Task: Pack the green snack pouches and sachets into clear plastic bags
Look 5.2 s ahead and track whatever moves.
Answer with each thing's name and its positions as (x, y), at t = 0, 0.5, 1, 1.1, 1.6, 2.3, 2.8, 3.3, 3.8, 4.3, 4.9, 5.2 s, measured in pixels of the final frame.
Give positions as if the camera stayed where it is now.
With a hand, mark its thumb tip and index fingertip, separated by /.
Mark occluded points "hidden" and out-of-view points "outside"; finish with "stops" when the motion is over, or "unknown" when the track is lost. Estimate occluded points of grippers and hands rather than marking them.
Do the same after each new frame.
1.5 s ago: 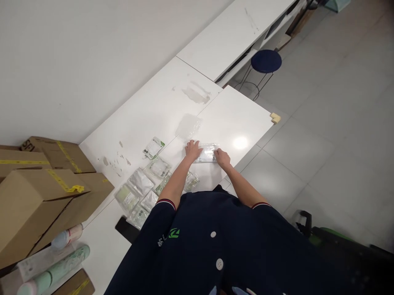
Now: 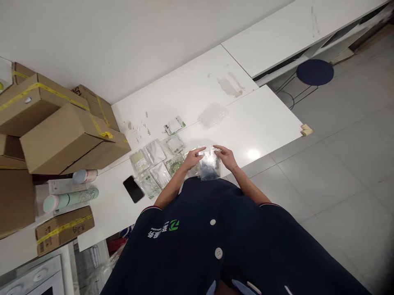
silver-backed green sachet: (209, 164) (206, 164) (197, 137) (194, 136) (187, 136) (193, 137) stops
white and green labelled pouch: (174, 125) (174, 125) (174, 125) (174, 125) (175, 125) (166, 120) (183, 130) (197, 149) (188, 148) (203, 149) (221, 154) (225, 157)
clear bubble wrap sheet: (212, 116) (212, 116) (212, 116) (212, 116) (212, 116) (226, 112) (227, 128) (227, 121) (235, 78) (225, 139) (229, 135) (229, 135)
clear plastic wrap: (209, 161) (206, 162) (198, 137) (195, 137) (189, 138) (192, 136) stops
left hand: (204, 156)/(206, 148) (199, 158)/(199, 158) (187, 141)/(185, 139) (180, 142)/(179, 140) (172, 129)/(167, 124) (164, 123)/(160, 125) (177, 134)/(174, 134) (192, 151)/(190, 151) (180, 153)/(178, 152) (196, 149)/(194, 148) (219, 150)/(217, 147) (219, 154)/(220, 153)
right hand: (215, 152)/(213, 148) (208, 153)/(210, 153) (197, 126)/(200, 129) (195, 126)/(196, 129) (191, 128)/(194, 125) (239, 108)/(239, 111) (243, 136)/(249, 136) (226, 132)/(228, 135) (265, 85)/(260, 80) (239, 161)/(230, 156) (240, 164)/(237, 156) (236, 166)/(233, 154)

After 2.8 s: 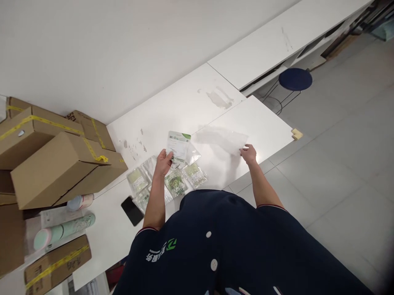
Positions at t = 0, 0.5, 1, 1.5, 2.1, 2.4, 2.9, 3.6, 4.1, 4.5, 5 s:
white and green labelled pouch: (179, 147) (195, 165) (185, 165) (200, 164) (219, 165) (223, 168) (224, 170) (224, 170) (221, 158) (218, 153) (221, 158)
clear bubble wrap sheet: (222, 139) (221, 134) (223, 96) (221, 150) (225, 147) (225, 147) (225, 149) (225, 149) (222, 144) (222, 141) (223, 145)
left hand: (173, 153)/(170, 153) (190, 168)/(188, 168) (178, 172)/(176, 171) (193, 167)/(191, 165) (216, 163)/(214, 159) (217, 166)/(218, 164) (225, 178)/(223, 164) (222, 183)/(223, 169) (214, 160)/(214, 157) (212, 162)/(217, 152) (213, 161)/(216, 154)
right hand: (239, 147)/(244, 146) (221, 144)/(223, 147) (251, 102)/(246, 97) (238, 172)/(228, 167) (240, 174)/(235, 166) (235, 177)/(231, 165) (233, 176)/(229, 164) (236, 177)/(230, 168) (231, 155)/(229, 156) (227, 146)/(227, 144) (230, 160)/(223, 154)

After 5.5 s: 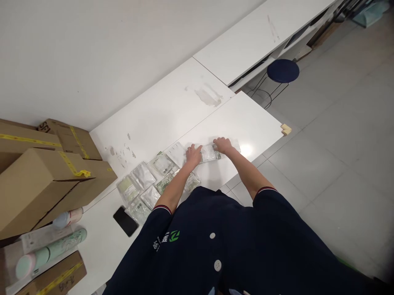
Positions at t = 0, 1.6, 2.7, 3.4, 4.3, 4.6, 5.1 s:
white and green labelled pouch: (209, 152) (206, 169) (201, 170) (194, 163) stops
pale green foil sachet: (186, 177) (186, 177) (186, 177) (186, 177) (183, 175) (168, 174) (184, 179)
clear bubble wrap sheet: (211, 152) (206, 168) (200, 168) (188, 126) (212, 155) hidden hidden
clear plastic wrap: hidden hidden hidden (186, 181) (181, 178) (167, 173) (155, 182)
right hand: (215, 148)/(214, 143) (207, 169)/(203, 160) (203, 159)/(199, 167) (193, 124)/(191, 108) (187, 162)/(187, 162) (179, 158)/(180, 158) (173, 161)/(177, 161)

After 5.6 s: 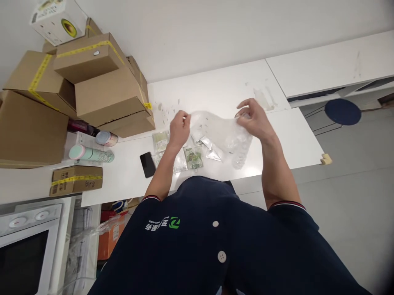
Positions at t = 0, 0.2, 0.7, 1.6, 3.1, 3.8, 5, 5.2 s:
green printed snack pouch: (193, 158) (193, 158) (193, 158) (195, 159) (196, 148) stops
bright green snack pouch: (164, 164) (164, 164) (164, 164) (164, 164) (164, 164) (164, 164) (185, 155) (189, 153)
clear plastic wrap: (220, 135) (222, 146) (218, 111) hidden hidden hidden hidden hidden
clear plastic sheet: hidden hidden hidden hidden (216, 143) (200, 149) (210, 143) (212, 149)
left hand: (191, 115)/(190, 120) (210, 120)/(209, 124) (199, 145)/(196, 149) (194, 158)/(191, 155) (181, 161)/(182, 164) (174, 138)/(175, 141) (198, 137)/(193, 148) (207, 142)/(205, 151)
right hand: (234, 118)/(231, 108) (217, 126)/(214, 122) (226, 126)/(222, 120) (220, 107)/(216, 110) (223, 130)/(219, 132) (206, 131)/(204, 130) (200, 146)/(213, 143) (198, 152)/(205, 148)

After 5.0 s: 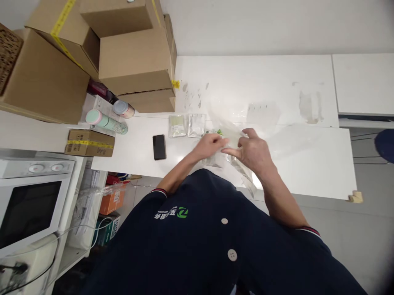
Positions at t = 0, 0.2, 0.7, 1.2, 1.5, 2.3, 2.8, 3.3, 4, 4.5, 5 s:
bright green snack pouch: (202, 149) (206, 148) (198, 156) (198, 156) (198, 156) (198, 156) (198, 156) (198, 156) (200, 151) (208, 140) (204, 141)
silver foil sachet: (196, 125) (196, 125) (196, 125) (198, 119) (212, 123) (220, 125) stops
pale green labelled sachet: (177, 125) (177, 125) (177, 125) hidden hidden (196, 128) (200, 124) (203, 120) stops
clear plastic sheet: (231, 143) (231, 150) (266, 101) (278, 118) stops
left hand: (227, 138)/(216, 147) (235, 145)/(228, 154) (178, 135)/(175, 135) (187, 109)/(182, 122) (181, 116)/(182, 126) (196, 108)/(191, 118) (200, 104)/(195, 118) (209, 125)/(208, 129) (207, 163)/(200, 146) (209, 152)/(207, 138) (202, 151)/(201, 141)
right hand: (226, 148)/(239, 148) (220, 152)/(227, 150) (269, 119)/(269, 123) (207, 130)/(209, 118) (236, 114)/(232, 121) (249, 122)/(247, 119) (238, 130)/(235, 128) (256, 123)/(252, 123) (250, 146)/(247, 148) (245, 141)/(244, 143) (270, 132)/(267, 130)

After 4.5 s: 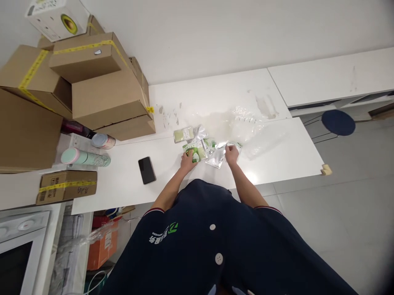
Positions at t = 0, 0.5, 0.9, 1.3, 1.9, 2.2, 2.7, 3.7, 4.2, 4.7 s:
bright green snack pouch: (193, 152) (189, 154) (188, 160) (188, 160) (188, 160) (188, 160) (188, 160) (187, 146) (180, 174) (180, 173)
clear ribbed plastic bag: hidden hidden (209, 146) (198, 156) (192, 164) (183, 165) (179, 167) (175, 155) stops
left hand: (197, 163)/(192, 151) (190, 164)/(187, 155) (193, 145)/(199, 143) (182, 160)/(182, 148) (180, 159)/(179, 156) (166, 150)/(164, 147) (170, 159)/(157, 154) (183, 185)/(180, 174) (178, 185)/(180, 182) (178, 181)/(180, 179)
right hand: (225, 145)/(225, 147) (242, 133)/(239, 132) (238, 128)/(233, 140) (218, 139)/(218, 152) (196, 148)/(200, 158) (195, 154)/(193, 158) (191, 169)/(188, 168) (202, 144)/(200, 144) (186, 163)/(185, 164) (186, 173)/(183, 167)

